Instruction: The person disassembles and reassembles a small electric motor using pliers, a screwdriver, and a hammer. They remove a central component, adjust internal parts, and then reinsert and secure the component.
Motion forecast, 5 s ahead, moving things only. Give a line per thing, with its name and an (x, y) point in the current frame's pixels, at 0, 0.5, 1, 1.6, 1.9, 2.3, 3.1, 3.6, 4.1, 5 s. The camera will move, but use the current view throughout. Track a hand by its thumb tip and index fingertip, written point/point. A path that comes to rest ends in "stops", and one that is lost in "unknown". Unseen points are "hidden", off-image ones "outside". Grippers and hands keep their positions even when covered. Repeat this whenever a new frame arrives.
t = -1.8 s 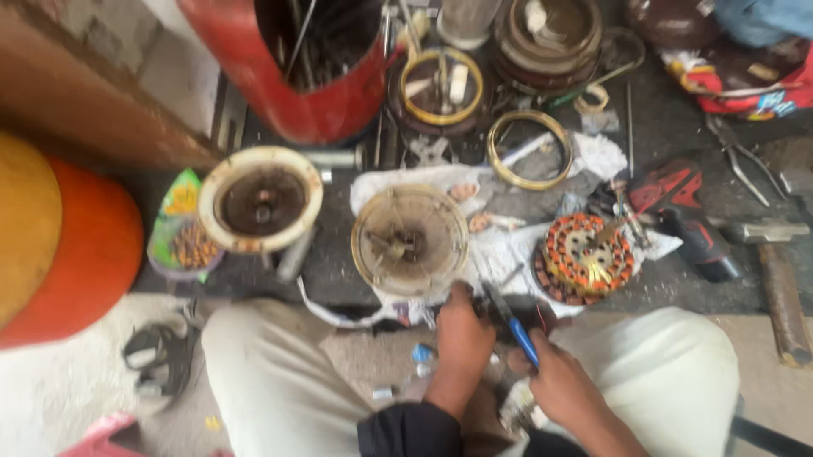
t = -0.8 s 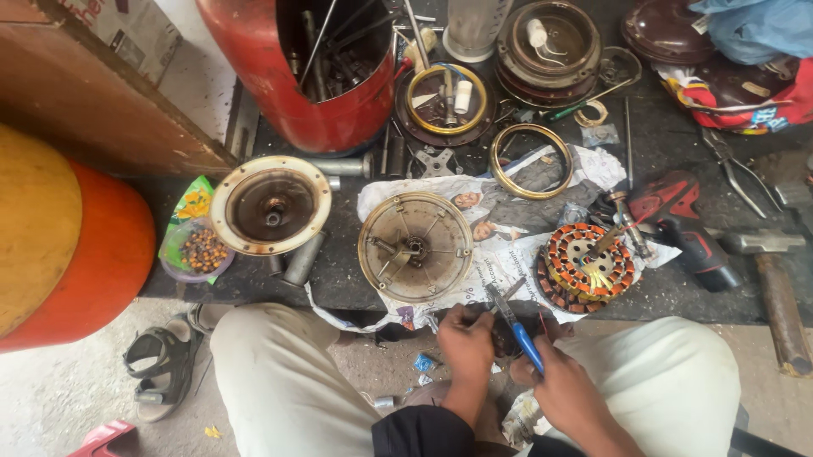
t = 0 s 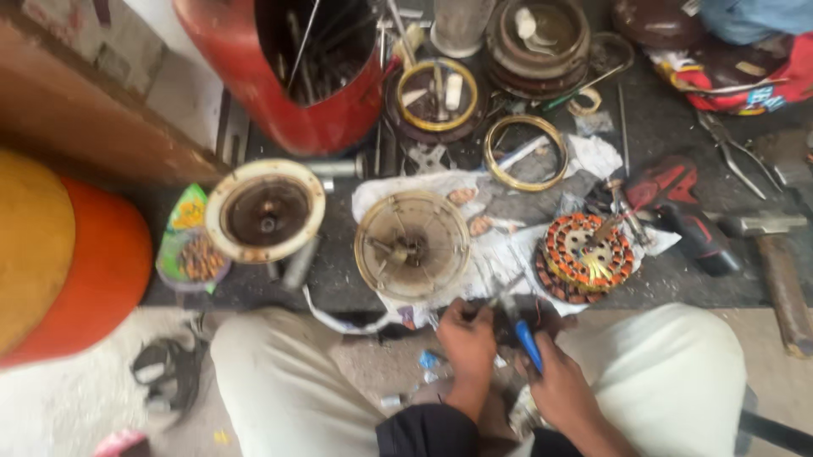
blue-handled pliers: (522, 333) (540, 332) (705, 275) (720, 230) stops
thin flat metal strip: (500, 294) (489, 309) (497, 299) (479, 316) (526, 312) (520, 316) (505, 309) (503, 308) (454, 294) (380, 246)
metal bearing puller with cross handle: (396, 255) (396, 255) (396, 255) (396, 255) (396, 255) (391, 248) (393, 244) (414, 244) (409, 248) (401, 243)
left hand: (485, 306)/(479, 308) (483, 310)/(475, 315) (473, 330)/(479, 322) (473, 331)/(476, 325) (421, 315)/(418, 287) (394, 267)/(386, 240) (391, 260)/(385, 231) (405, 248)/(407, 229) (399, 259)/(402, 236) (385, 248)/(387, 226)
right hand: (526, 359)/(532, 344) (535, 361)/(543, 339) (670, 304)/(706, 292) (594, 318)/(590, 307) (520, 332)/(510, 337) (518, 340)/(511, 344) (504, 334)/(499, 339) (504, 334)/(498, 339) (468, 309)/(467, 298) (407, 246)/(396, 234)

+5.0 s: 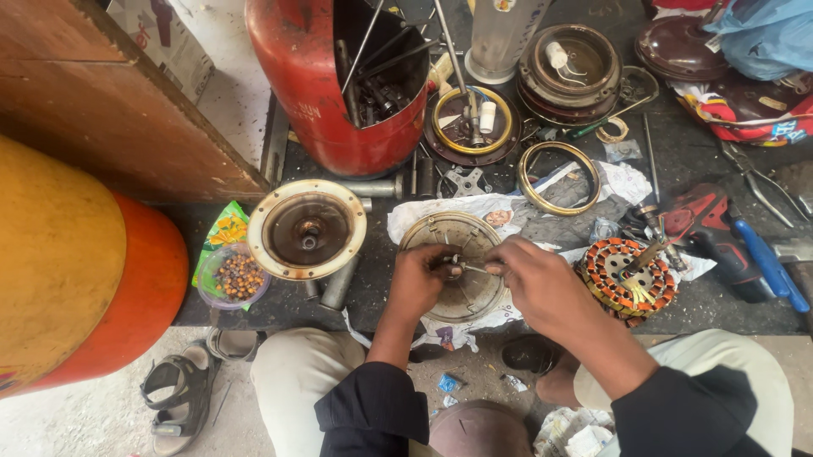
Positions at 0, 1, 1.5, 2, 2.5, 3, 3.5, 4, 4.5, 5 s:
left hand: (457, 270)/(460, 248) (452, 266)/(459, 249) (442, 264)/(448, 247) (441, 265)/(452, 247) (443, 266)/(453, 245) (449, 277)/(454, 254) (452, 278)/(457, 258) (450, 270)/(453, 249) (440, 269)/(450, 243) (454, 263)/(463, 247)
right hand: (504, 269)/(492, 256) (486, 256)/(467, 245) (471, 267)/(455, 256) (451, 258)/(452, 250) (458, 254)/(467, 248) (459, 252)/(465, 255) (463, 258)/(470, 263) (469, 273)/(459, 246) (467, 261)/(460, 248) (481, 283)/(484, 247)

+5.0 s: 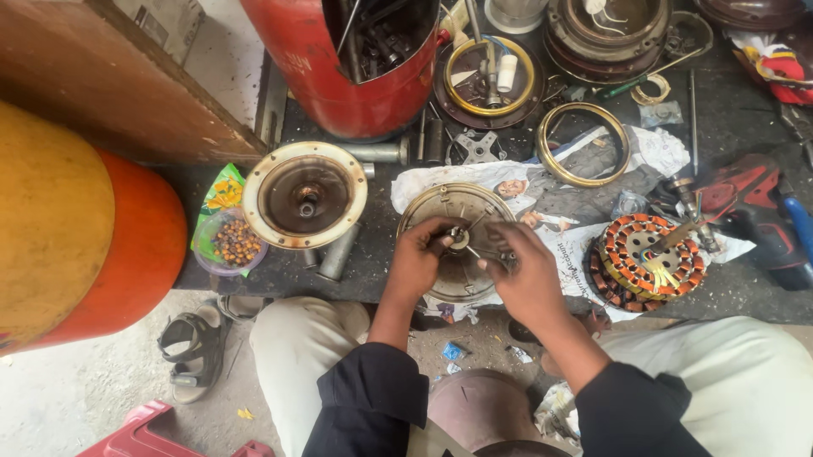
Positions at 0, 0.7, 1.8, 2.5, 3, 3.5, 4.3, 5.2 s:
metal bearing puller with cross handle: (459, 237) (472, 232) stops
left hand: (452, 239)/(462, 223) (469, 235)/(469, 217) (472, 226)/(468, 229) (478, 237)/(475, 220) (482, 238)/(478, 222) (479, 244)/(482, 223) (483, 239)/(481, 220) (478, 235)/(479, 216)
right hand: (479, 264)/(485, 224) (486, 266)/(490, 246) (486, 256)/(487, 217) (496, 249)/(499, 221) (514, 256)/(517, 218) (514, 272)/(517, 229) (496, 304)/(500, 280) (500, 291)/(506, 250)

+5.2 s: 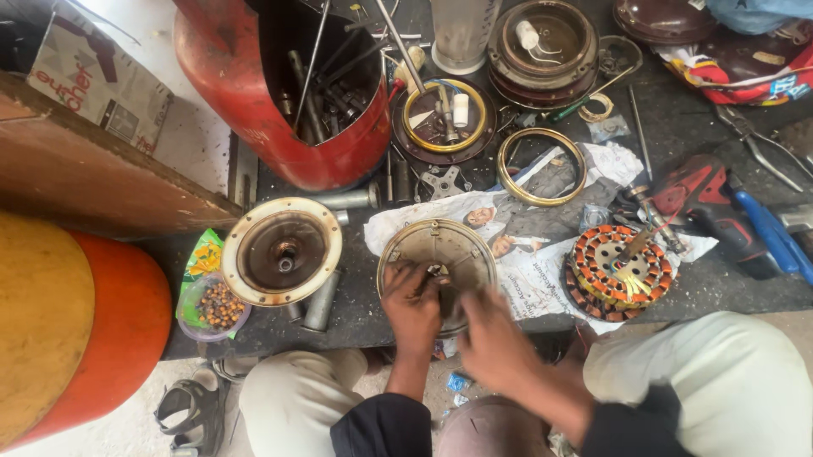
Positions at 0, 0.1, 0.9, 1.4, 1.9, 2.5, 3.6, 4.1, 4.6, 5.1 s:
right hand: (466, 327)/(467, 286) (464, 332)/(466, 304) (475, 297)/(457, 261) (478, 321)/(473, 278) (476, 307)/(460, 270) (474, 325)/(463, 286) (471, 330)/(460, 285) (475, 303)/(441, 261) (485, 306)/(470, 279) (463, 341)/(456, 332)

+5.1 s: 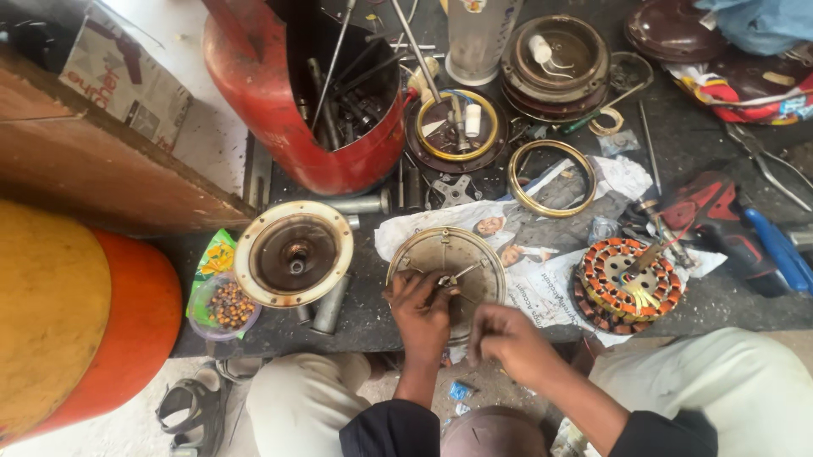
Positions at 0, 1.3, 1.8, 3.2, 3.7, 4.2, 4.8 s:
metal bearing puller with cross handle: (447, 283) (445, 288) (449, 288) (455, 254) (450, 258) (438, 303) (435, 311)
green-handled screwdriver: (593, 114) (593, 114) (593, 114) (604, 84) (646, 97) (501, 374) (473, 366)
left hand: (448, 290)/(446, 273) (446, 294)/(444, 276) (451, 294)/(446, 277) (467, 262)/(454, 241) (451, 275)/(445, 245) (451, 312)/(435, 287) (432, 300)/(434, 296)
right hand: (477, 348)/(470, 339) (488, 318)/(487, 308) (482, 337)/(477, 335) (604, 111)/(609, 67) (654, 74)/(661, 66) (495, 354)/(490, 329) (470, 361)/(472, 328)

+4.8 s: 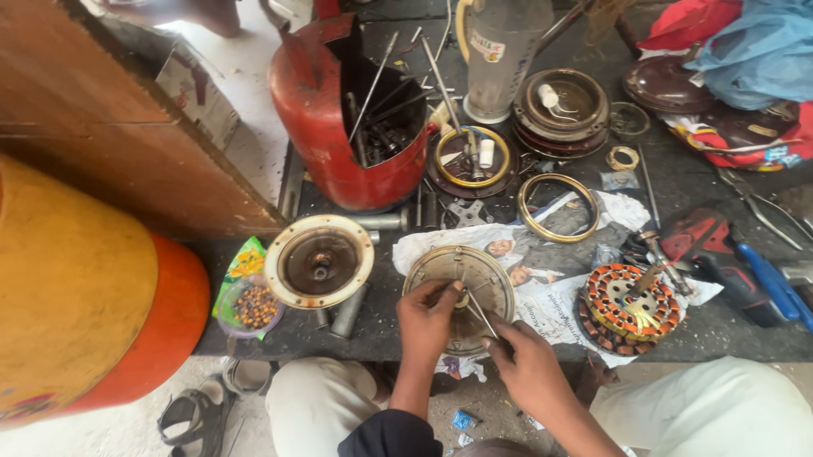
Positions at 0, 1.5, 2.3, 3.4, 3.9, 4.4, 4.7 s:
metal bearing puller with cross handle: (459, 297) (472, 291) (474, 288) (475, 285) (473, 289) (469, 294) (465, 292)
green-handled screwdriver: (494, 333) (516, 337) (515, 320) (528, 310) (530, 298) (533, 298) (521, 278)
left hand: (456, 286)/(458, 285) (464, 277)/(465, 275) (463, 275)/(466, 272) (474, 279)/(477, 270) (469, 280)/(474, 272) (474, 326)/(433, 269) (463, 311)/(460, 283)
right hand: (487, 343)/(489, 316) (503, 343)/(499, 325) (499, 324)/(503, 315) (512, 325)/(512, 314) (543, 304)/(545, 303) (579, 287)/(553, 291) (552, 254)/(541, 262)

